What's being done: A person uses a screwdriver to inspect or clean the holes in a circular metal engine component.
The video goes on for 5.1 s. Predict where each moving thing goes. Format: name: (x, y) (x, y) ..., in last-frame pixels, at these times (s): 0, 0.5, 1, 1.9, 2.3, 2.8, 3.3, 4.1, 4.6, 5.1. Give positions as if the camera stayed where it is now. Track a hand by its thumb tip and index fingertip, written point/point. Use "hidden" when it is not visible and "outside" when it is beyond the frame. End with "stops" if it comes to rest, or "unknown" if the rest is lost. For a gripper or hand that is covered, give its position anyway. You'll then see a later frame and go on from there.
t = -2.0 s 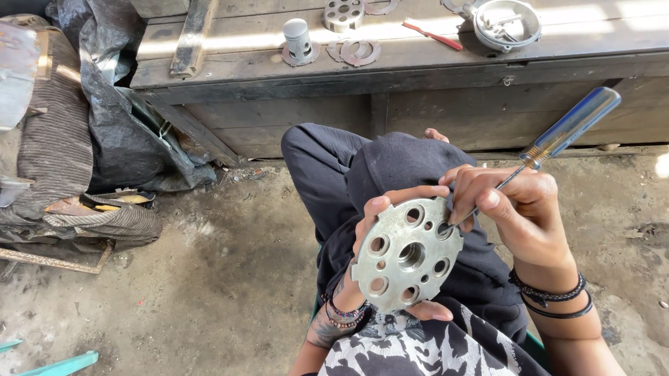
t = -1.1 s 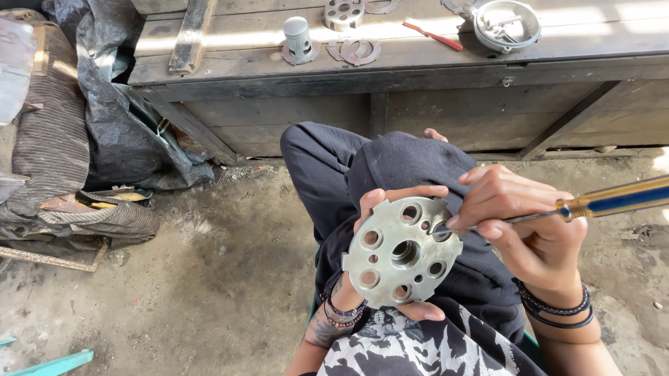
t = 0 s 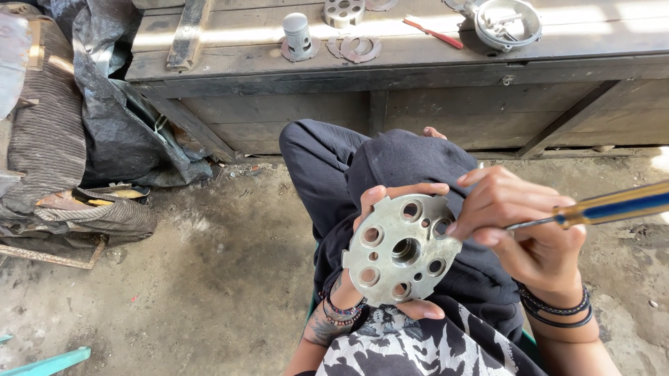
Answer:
screwdriver with blue and amber handle: (566, 217) (569, 228) (574, 235) (568, 262) (574, 254) (573, 249) (571, 242) (569, 241) (562, 237) (574, 245)
left hand: (436, 320)/(380, 188) (441, 318)/(382, 188) (440, 320)/(378, 194) (449, 308)/(386, 186) (452, 309)/(388, 191) (449, 312)/(385, 187) (450, 309)/(386, 186) (442, 312)/(386, 186) stops

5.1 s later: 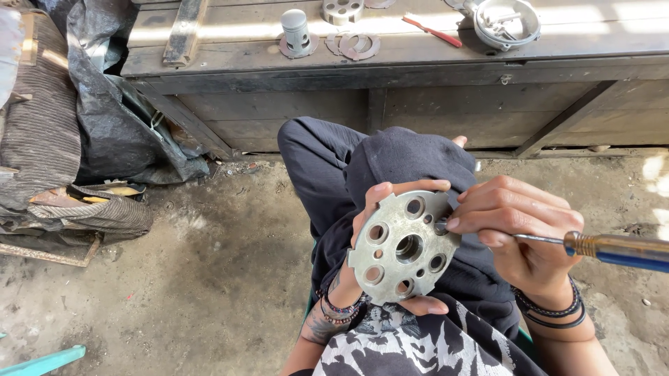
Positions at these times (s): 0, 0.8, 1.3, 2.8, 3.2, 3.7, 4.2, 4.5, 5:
round metal clutch plate with holes: (407, 248) (408, 243) (392, 244) (421, 258) (424, 263) (438, 260) (440, 256) (444, 259) (436, 253)
screwdriver with blue and amber handle: (575, 243) (605, 241) (516, 285) (535, 304) (541, 305) (567, 300) (577, 309) (607, 283) (605, 291)
left hand: (439, 314)/(388, 183) (439, 311)/(388, 179) (431, 335)/(385, 207) (417, 339)/(429, 183) (419, 341)/(431, 192) (456, 335)/(445, 198) (460, 333)/(444, 198) (467, 334)/(450, 198) (430, 344)/(431, 182)
right hand: (487, 233)/(458, 229) (507, 237)/(467, 228) (452, 262)/(429, 234) (462, 276)/(455, 268) (464, 285)/(454, 273) (486, 281)/(468, 260) (499, 278)/(475, 247) (518, 276)/(475, 258) (536, 280)/(480, 273)

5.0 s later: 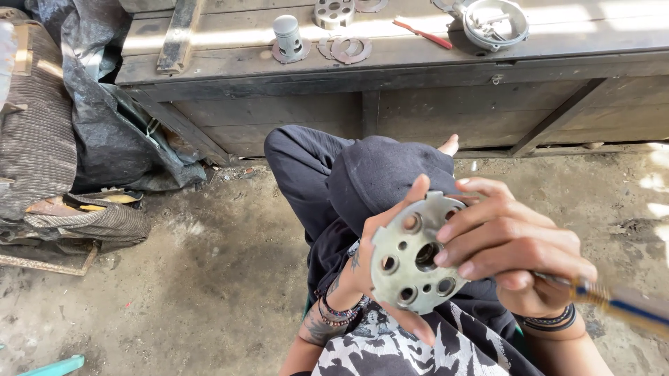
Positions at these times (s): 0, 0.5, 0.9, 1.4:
round metal clutch plate with holes: (423, 255) (414, 254) (406, 257) (409, 260)
screwdriver with blue and amber handle: (581, 289) (593, 290) (550, 296) (533, 277)
left hand: (419, 346)/(416, 185) (415, 345)/(395, 182) (427, 345)/(380, 201) (438, 337)/(397, 210)
right hand: (514, 280)/(464, 274) (582, 300)/(470, 261) (513, 305)/(448, 280) (483, 282)/(449, 282)

